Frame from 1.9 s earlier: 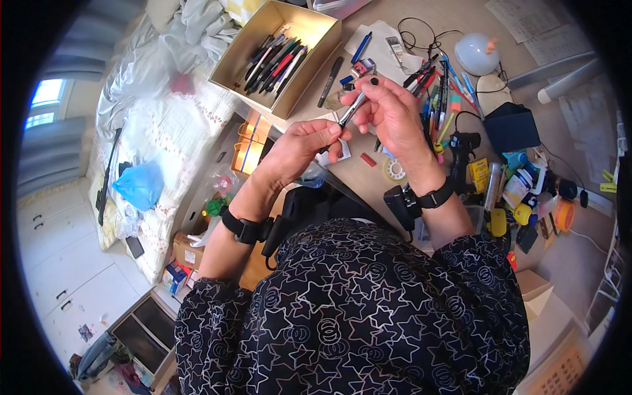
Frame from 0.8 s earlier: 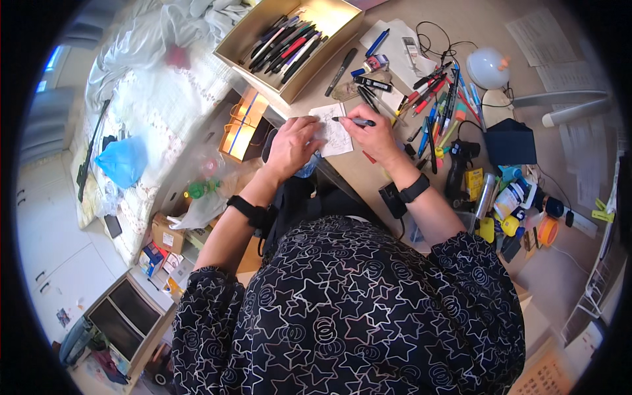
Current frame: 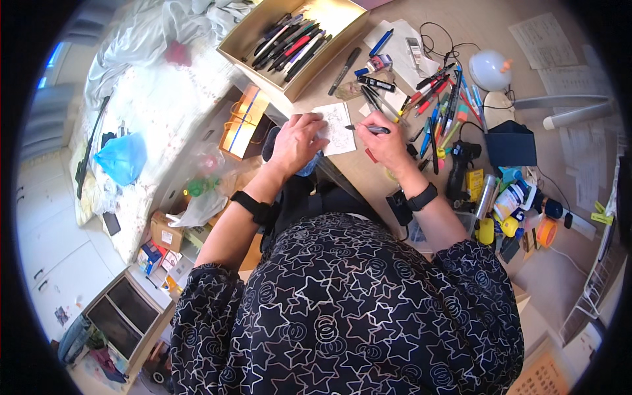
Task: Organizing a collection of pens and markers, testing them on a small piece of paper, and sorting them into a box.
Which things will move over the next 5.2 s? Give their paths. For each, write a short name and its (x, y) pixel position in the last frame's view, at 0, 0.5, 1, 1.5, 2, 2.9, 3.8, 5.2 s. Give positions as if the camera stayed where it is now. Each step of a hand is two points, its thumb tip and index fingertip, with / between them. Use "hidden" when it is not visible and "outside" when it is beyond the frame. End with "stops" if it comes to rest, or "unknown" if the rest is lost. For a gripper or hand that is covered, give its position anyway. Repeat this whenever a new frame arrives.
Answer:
grey and black pen: (368, 128) (303, 164) hidden hidden hidden hidden hidden hidden
black pen: (434, 151) (434, 151) (431, 147) (427, 143) (406, 147) (383, 117) (401, 139) (411, 149)
black pen cap: hidden hidden hidden hidden (394, 181) (393, 93) (401, 94) (414, 108)
left hand: (325, 142)/(324, 124) (240, 141)/(237, 132) (246, 147)/(242, 138) (283, 123)/(281, 113) (348, 135)/(353, 129) (349, 150)/(352, 135) (377, 164)/(372, 150) (377, 145)/(391, 153)
right hand: (358, 127)/(364, 128) (306, 167)/(296, 157) (416, 108)/(416, 99) (423, 137)/(429, 140) (402, 127)/(388, 133) (406, 95)/(384, 82) (415, 83)/(388, 88) (434, 85)/(407, 100)

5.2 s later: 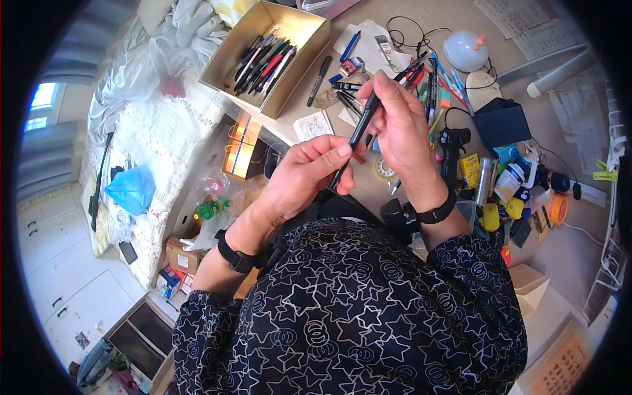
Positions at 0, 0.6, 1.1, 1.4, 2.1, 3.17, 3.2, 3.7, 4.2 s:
black pen: (354, 140) (358, 138) (359, 147) (352, 141) (355, 139) (323, 38) (327, 27) outside hidden
black pen cap: (373, 103) (418, 82) (405, 104) (398, 97) (394, 99) (337, 24) (338, 13) hidden hidden
left hand: (344, 146)/(363, 151) (344, 164)/(362, 166) (348, 174)/(363, 170) (339, 169)/(352, 165) (334, 168)/(343, 164) (326, 54)/(321, 61) (321, 40)/(313, 47) outside (323, 40)/(322, 33)
right hand: (387, 75)/(366, 96) (438, 68)/(418, 75) (427, 84)/(402, 93) (422, 79)/(395, 89) (412, 75)/(392, 91) (395, 86)/(377, 88) (398, 87)/(381, 88) (441, 113)/(433, 111) (432, 104)/(437, 108)

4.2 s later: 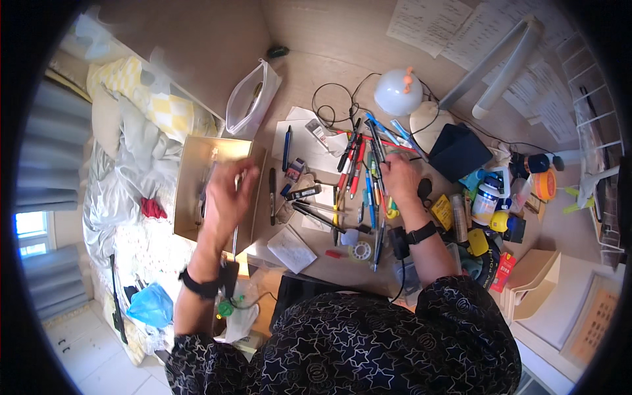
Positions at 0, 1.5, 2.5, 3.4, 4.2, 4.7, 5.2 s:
blue and grey pen: hidden (284, 276) (238, 283) (267, 328) (304, 241) (307, 232) (299, 233)
light blue pen cap: hidden (258, 252) (221, 272) (219, 327) (260, 278) hidden hidden
left hand: (253, 172)/(249, 163) (240, 247)/(253, 239) (206, 267)/(214, 264) (201, 328)/(208, 312) (244, 276)/(253, 267) (287, 273)/(284, 262) (292, 268)/(291, 259)
right hand: (383, 164)/(389, 163) (294, 269)/(280, 274) (253, 296)/(253, 286) (285, 343)/(277, 332) (309, 251)/(297, 238) (298, 232)/(301, 226) (293, 236)/(295, 231)

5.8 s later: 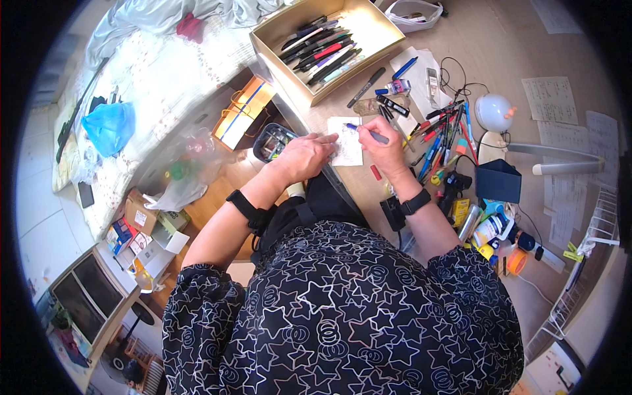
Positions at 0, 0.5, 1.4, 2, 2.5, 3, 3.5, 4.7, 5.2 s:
blue and grey pen: (368, 133) (374, 135) (340, 158) (337, 158) (284, 149) hidden hidden hidden hidden
light blue pen cap: hidden hidden (294, 137) (310, 143) (261, 142) hidden hidden hidden hidden
bright blue retractable pen: (431, 156) (431, 156) (431, 156) (431, 156) (431, 156) (431, 156) (431, 156) (360, 168) (355, 169)
left hand: (326, 160)/(330, 153) (326, 159)/(330, 152) (273, 130)/(287, 125) (290, 135)/(302, 131) (262, 137)/(266, 144) (246, 143)/(251, 153) (267, 129)/(269, 130) (352, 137)/(358, 129) (337, 136)/(344, 132)
right hand: (358, 133)/(364, 135) (367, 131)/(371, 134) (343, 165)/(344, 154) (330, 162)/(333, 153) (335, 168)/(339, 140) (400, 154)/(405, 137) (445, 159)/(445, 160) (356, 176)/(359, 163) (342, 148)/(342, 113)

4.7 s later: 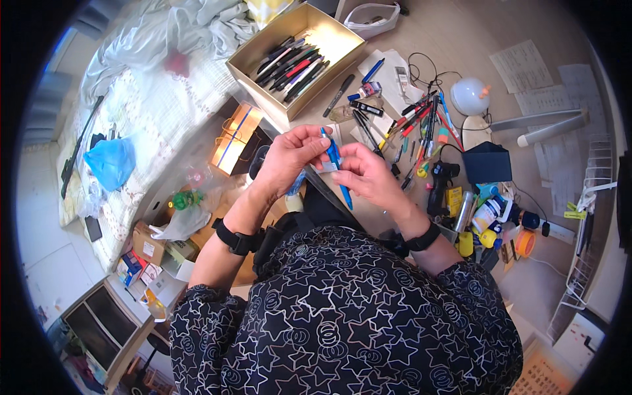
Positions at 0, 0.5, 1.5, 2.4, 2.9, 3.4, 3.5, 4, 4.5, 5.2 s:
bright blue retractable pen: (338, 169) (334, 172) (350, 143) (353, 140) (344, 138) (347, 137) (347, 137) (357, 133) (341, 147) (327, 153)
left hand: (324, 141)/(331, 134) (312, 143)/(319, 139) (315, 157)/(320, 154) (317, 171)/(325, 155) (318, 171)/(325, 155) unknown
right hand: (335, 176)/(337, 165) (317, 152)/(314, 121) (340, 112)/(340, 119) (334, 135)/(340, 133) (326, 135)/(335, 132) (330, 133)/(338, 131) (329, 135)/(337, 134) (337, 127)/(342, 128) (337, 129)/(326, 159) (320, 133)/(328, 114)

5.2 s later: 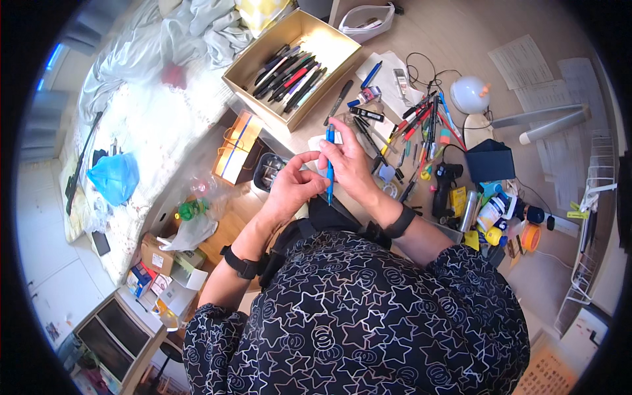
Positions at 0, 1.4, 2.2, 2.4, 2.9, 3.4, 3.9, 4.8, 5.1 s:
bright blue retractable pen: (330, 164) (297, 83) stops
slim black pen: (369, 140) (371, 137) (339, 182) (337, 169) (364, 184) (340, 186) (339, 177) (341, 187) (346, 160)
glossy black pen cap: hidden (363, 114) (319, 160) (320, 158) (268, 138) (284, 156) (293, 158) (318, 176) (323, 142)
left hand: (326, 182)/(321, 157) (284, 79)/(278, 62) (311, 146)/(316, 148) (316, 146)/(317, 149) (251, 131)/(261, 129) (271, 148)/(278, 152) (280, 152)/(287, 154) (309, 165)/(313, 167) (293, 133)/(297, 128)
right hand: (322, 144)/(329, 123) (372, 134)/(366, 141) (336, 166)/(327, 176) (331, 172)/(334, 170) (367, 180)/(353, 182) (342, 189)/(332, 178) (340, 185)/(334, 172) (331, 189)/(330, 168) (340, 161)/(335, 160)

